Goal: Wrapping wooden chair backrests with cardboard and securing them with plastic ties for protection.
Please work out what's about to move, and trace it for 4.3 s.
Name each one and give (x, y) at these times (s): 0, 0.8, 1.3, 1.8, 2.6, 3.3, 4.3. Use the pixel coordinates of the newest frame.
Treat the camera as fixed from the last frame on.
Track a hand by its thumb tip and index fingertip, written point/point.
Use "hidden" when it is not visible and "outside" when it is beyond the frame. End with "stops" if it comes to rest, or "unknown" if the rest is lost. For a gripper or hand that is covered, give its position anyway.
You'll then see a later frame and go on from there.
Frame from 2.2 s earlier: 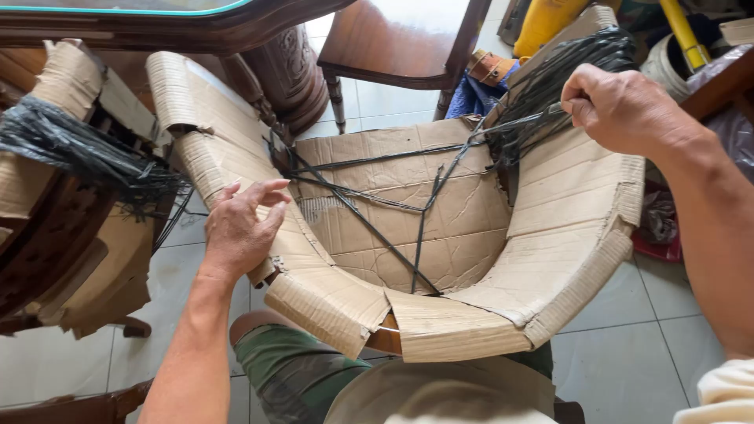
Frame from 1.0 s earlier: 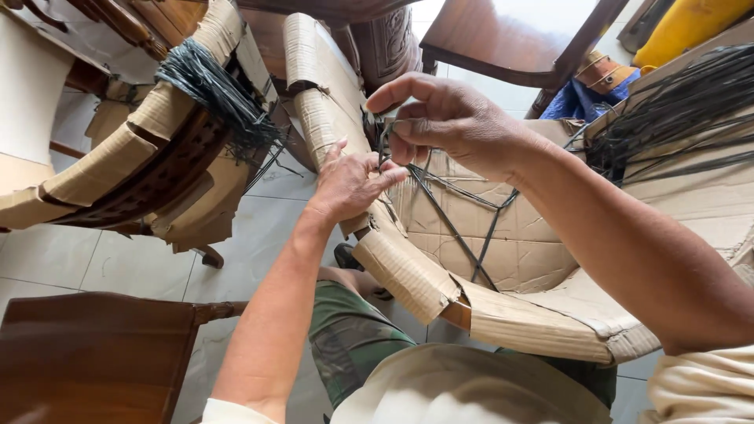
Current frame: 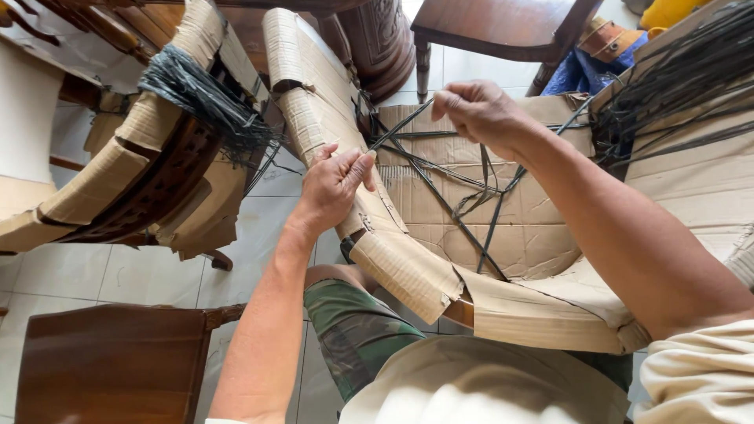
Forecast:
black plastic tie: (403, 122) (426, 224) (422, 230) (338, 217) (305, 218) (293, 198) (286, 213)
left hand: (371, 156)/(369, 184) (331, 191)/(323, 179) (355, 213)/(368, 214) (293, 208)/(309, 214) (268, 188)/(283, 198) (294, 173)/(304, 182) (217, 200)/(246, 177)
right hand: (439, 93)/(436, 116) (395, 202)/(382, 205) (395, 212)/(378, 211) (401, 208)/(392, 208) (330, 169)/(314, 153) (282, 197)/(261, 189) (311, 214)/(311, 201)

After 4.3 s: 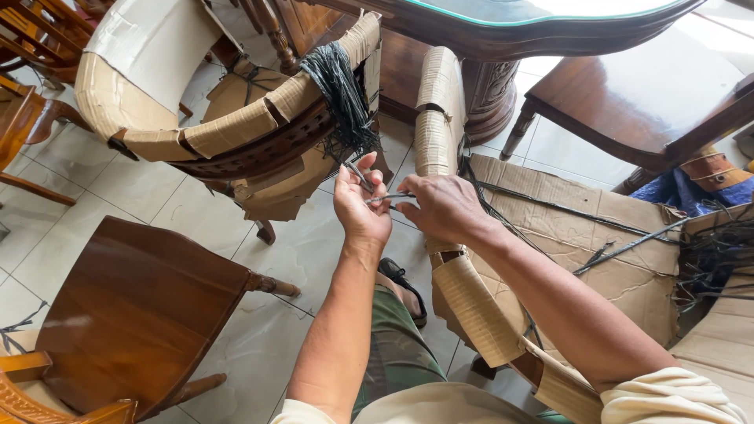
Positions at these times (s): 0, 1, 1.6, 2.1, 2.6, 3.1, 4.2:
black plastic tie: (386, 197) (392, 196) (398, 197) (399, 181) (408, 199) (414, 207) (404, 190)
left hand: (337, 165)/(367, 155) (394, 189)/(392, 186) (381, 181)/(388, 186) (400, 185)/(407, 192) (420, 190)/(421, 189) (424, 192)/(432, 214) (402, 172)/(413, 150)
right hand: (407, 205)/(409, 195) (405, 199)/(406, 198) (404, 171)/(402, 186) (397, 180)/(399, 189) (400, 169)/(390, 169) (405, 170)/(383, 166) (419, 190)/(415, 173)

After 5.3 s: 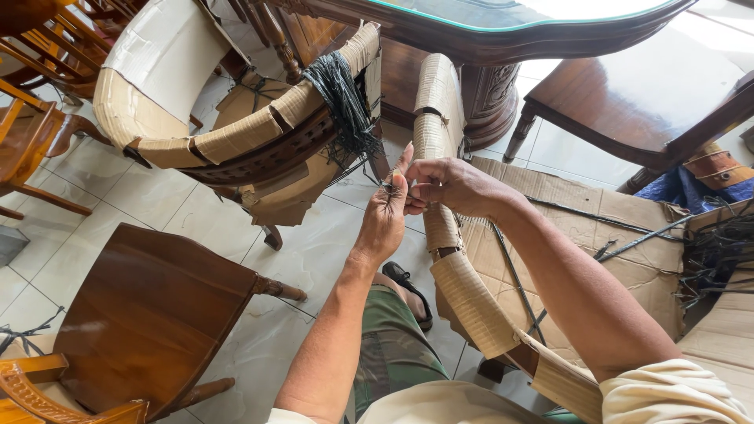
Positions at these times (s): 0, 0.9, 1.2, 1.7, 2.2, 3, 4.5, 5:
black plastic tie: (394, 190) (418, 192) (419, 190) (406, 194) (410, 196) (429, 198) (416, 209) (421, 201)
left hand: (398, 174)/(408, 147) (393, 173)/(417, 188) (394, 174)/(415, 189) (402, 178)/(415, 197) (402, 177)/(415, 200) (414, 184)/(421, 212) (409, 181)/(409, 180) (421, 203)/(422, 211)
right hand: (410, 195)/(415, 196) (421, 164)/(425, 172) (440, 166)/(438, 170) (421, 197)/(425, 190) (426, 189)/(430, 193) (427, 164)/(424, 181) (425, 207)/(429, 205) (426, 199)/(426, 203)

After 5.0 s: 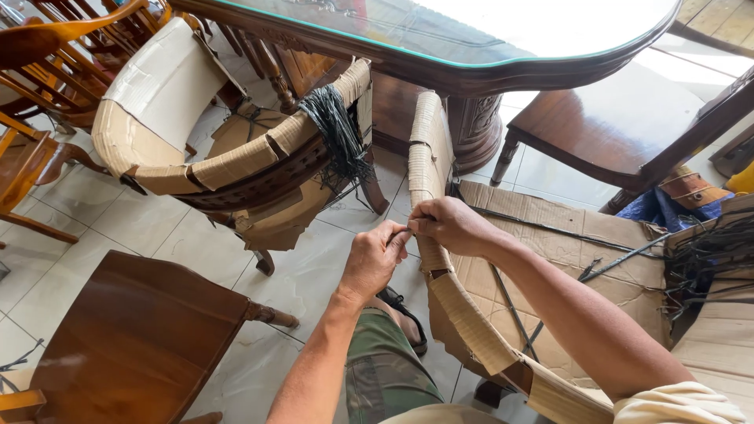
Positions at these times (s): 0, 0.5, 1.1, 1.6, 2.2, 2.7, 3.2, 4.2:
black plastic tie: (409, 230) (427, 227) (435, 228) (431, 226) (419, 217) (417, 228) (420, 225) (433, 225)
left hand: (409, 231)/(410, 239) (396, 230)/(401, 246) (432, 233)/(435, 230) (422, 214)/(420, 216) (416, 226)/(395, 202) (413, 229)/(401, 211) (414, 225)/(416, 220) (405, 237)/(405, 244)
right hand: (414, 227)/(414, 231) (447, 218)/(446, 227) (434, 209)/(426, 217) (434, 221)/(425, 221) (420, 218)/(419, 212) (425, 220)/(429, 222) (425, 223)/(423, 227) (442, 197)/(440, 194)

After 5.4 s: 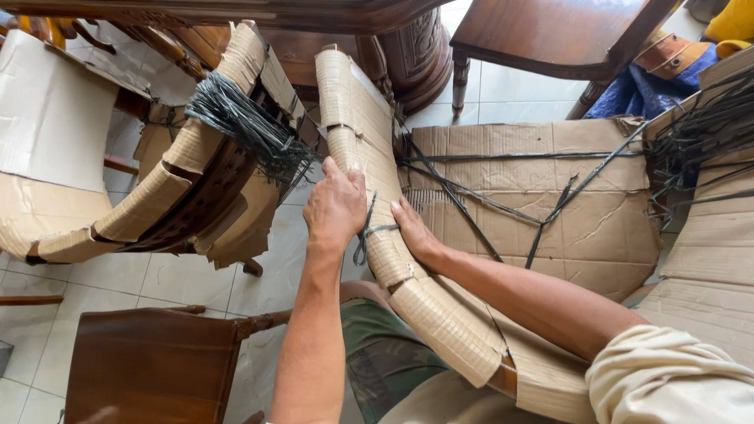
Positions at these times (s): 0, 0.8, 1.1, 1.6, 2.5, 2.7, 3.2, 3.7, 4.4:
black plastic tie: hidden hidden hidden hidden (497, 213) (435, 206) (428, 203) (458, 191) (489, 248)
left hand: (352, 172)/(330, 167) (352, 166)/(334, 159) (333, 169)/(323, 169) (298, 196)/(302, 188) (426, 251)/(446, 248) (289, 250)/(303, 285) (170, 278)/(191, 305) (187, 280)/(210, 300) (506, 286)/(494, 235)
right hand: (394, 201)/(400, 200) (390, 231)/(394, 220) (405, 343)/(397, 263) (724, 145)/(716, 140) (565, 198)/(551, 202) (590, 159)/(578, 164) (669, 105)/(673, 134) outside (505, 245)/(504, 230)

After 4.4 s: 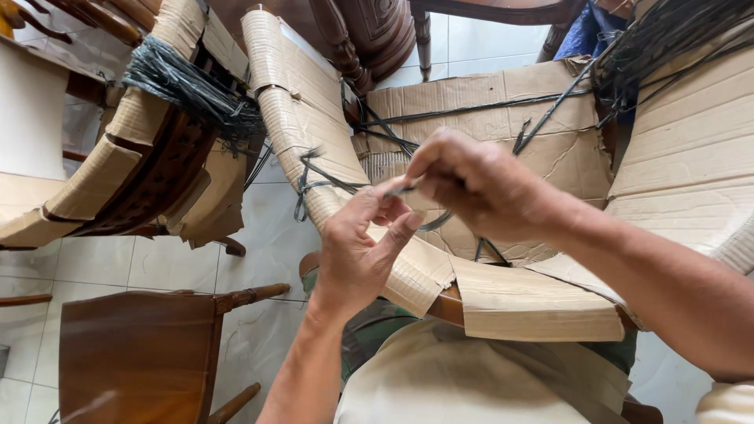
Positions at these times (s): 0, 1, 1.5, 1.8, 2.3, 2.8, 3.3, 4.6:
black plastic tie: (406, 191) (432, 207) (456, 212) (453, 204) (457, 207) (387, 323) (395, 266) (388, 288)
left hand: (422, 223)/(410, 177) (393, 255)/(399, 255) (409, 257)/(415, 258) (416, 260)/(422, 262) (431, 282)/(437, 287) (366, 354)/(374, 364) (406, 307)/(404, 292) (393, 290)/(397, 279)
right hand: (424, 187)/(418, 171) (450, 222)/(449, 226) (440, 248)/(442, 252) (445, 243)/(441, 251) (454, 251)/(454, 259) (452, 242)/(474, 242) (429, 287)/(446, 277) (400, 276)/(407, 276)

